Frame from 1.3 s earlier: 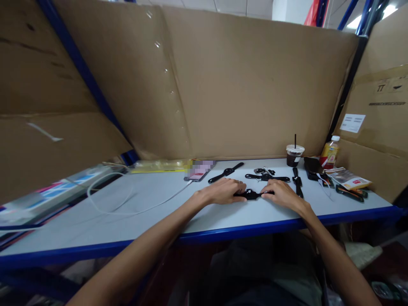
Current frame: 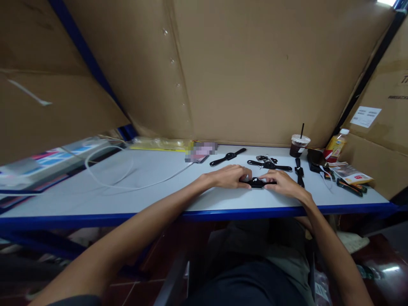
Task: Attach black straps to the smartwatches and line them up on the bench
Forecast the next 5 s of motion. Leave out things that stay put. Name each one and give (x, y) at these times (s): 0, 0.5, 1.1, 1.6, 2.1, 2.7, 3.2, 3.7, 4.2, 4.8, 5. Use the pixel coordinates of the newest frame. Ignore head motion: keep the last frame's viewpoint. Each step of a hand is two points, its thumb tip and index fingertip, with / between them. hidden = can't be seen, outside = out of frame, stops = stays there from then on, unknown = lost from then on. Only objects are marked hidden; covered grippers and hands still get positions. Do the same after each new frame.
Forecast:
black smartwatch with straps: (269, 166) (269, 166) (269, 166) (269, 166) (269, 166) (269, 166) (269, 166) (269, 165) (266, 165) (255, 167) (254, 167)
left hand: (249, 187)/(247, 183) (250, 186)/(245, 185) (250, 186)/(243, 185) (249, 176)/(245, 181) (249, 181)/(250, 183) (250, 179)/(252, 184) (248, 172)/(251, 173) (246, 171)/(246, 176) stops
right hand: (266, 186)/(258, 181) (266, 184)/(260, 183) (265, 184)/(257, 182) (266, 184)/(260, 183) (264, 184)/(257, 183) (264, 184)/(258, 183) (283, 175)/(279, 171) (291, 173)/(285, 171) (287, 174)/(279, 171) (267, 182)/(264, 180) (267, 185)/(263, 184)

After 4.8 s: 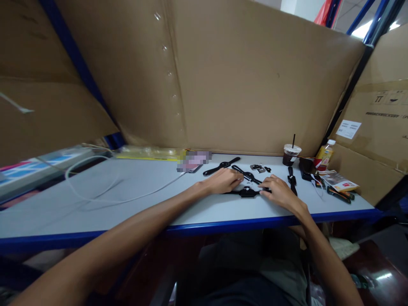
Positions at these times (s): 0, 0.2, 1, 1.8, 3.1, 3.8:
black smartwatch with straps: (247, 193) (248, 193) (248, 191) (282, 174) stops
black smartwatch with straps: (249, 176) (248, 176) (248, 176) (248, 176) (248, 178) (251, 185)
left hand: (240, 180)/(239, 186) (240, 180)/(238, 184) (241, 170)/(237, 177) (237, 164)/(238, 160) (238, 180)/(246, 178) (243, 187)/(247, 191)
right hand: (261, 191)/(257, 189) (261, 194)/(257, 193) (261, 196)/(261, 195) (288, 181)/(289, 181) (262, 186)/(259, 182) (257, 193)/(250, 191)

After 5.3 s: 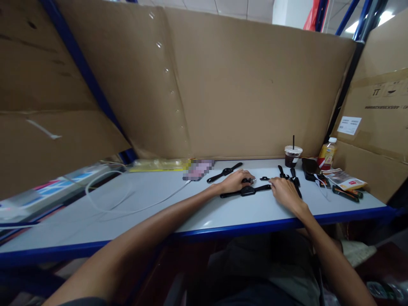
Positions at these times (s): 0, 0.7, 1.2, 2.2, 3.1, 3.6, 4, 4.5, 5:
small square metal plate: (251, 178) (245, 179) (238, 182) (247, 192) stops
small black watch cover: hidden (248, 188) (248, 188) (248, 188) (248, 188) (248, 188) (248, 188) (234, 186) (233, 187)
left hand: (249, 182)/(255, 179) (245, 184)/(248, 178) (237, 179)/(241, 173) (247, 189)/(247, 190) (246, 192)/(246, 195) (244, 181)/(242, 184) (238, 184)/(249, 185) (232, 182)/(236, 184) (235, 184)/(232, 184)
right hand: (275, 185)/(270, 185) (262, 193)/(260, 193) (261, 193)/(260, 192) (261, 195)/(257, 194) (259, 196)/(258, 196) (272, 177)/(269, 177) (280, 169)/(280, 177) (279, 171)/(279, 176) (277, 172)/(279, 178)

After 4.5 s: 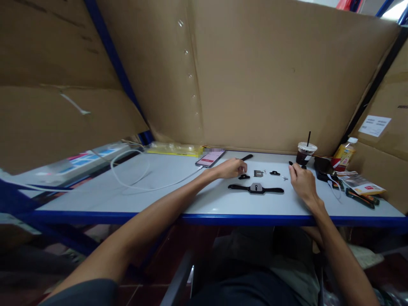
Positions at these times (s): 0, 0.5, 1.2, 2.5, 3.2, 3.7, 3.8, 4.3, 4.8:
small black watch cover: (244, 177) (244, 178) (257, 186) (256, 186) (256, 186) (256, 186) (256, 186) hidden hidden
tiny silver metal part: (285, 178) (285, 178) (285, 178) (283, 180) (266, 177) hidden hidden hidden hidden
left hand: (242, 173)/(245, 175) (244, 175)/(242, 176) (257, 183)/(256, 184) (254, 174)/(255, 177) (267, 179)/(265, 178) (258, 179)/(258, 180) (257, 180)/(258, 181) (256, 182)/(258, 184) (256, 184)/(258, 187)
right hand: (290, 168)/(290, 173) (289, 169)/(289, 175) (288, 169)/(289, 175) (288, 180)/(282, 179) (274, 180)/(269, 182) (269, 185)/(268, 185) (268, 189)/(267, 187) (267, 191)/(264, 189) (267, 191)/(263, 190)

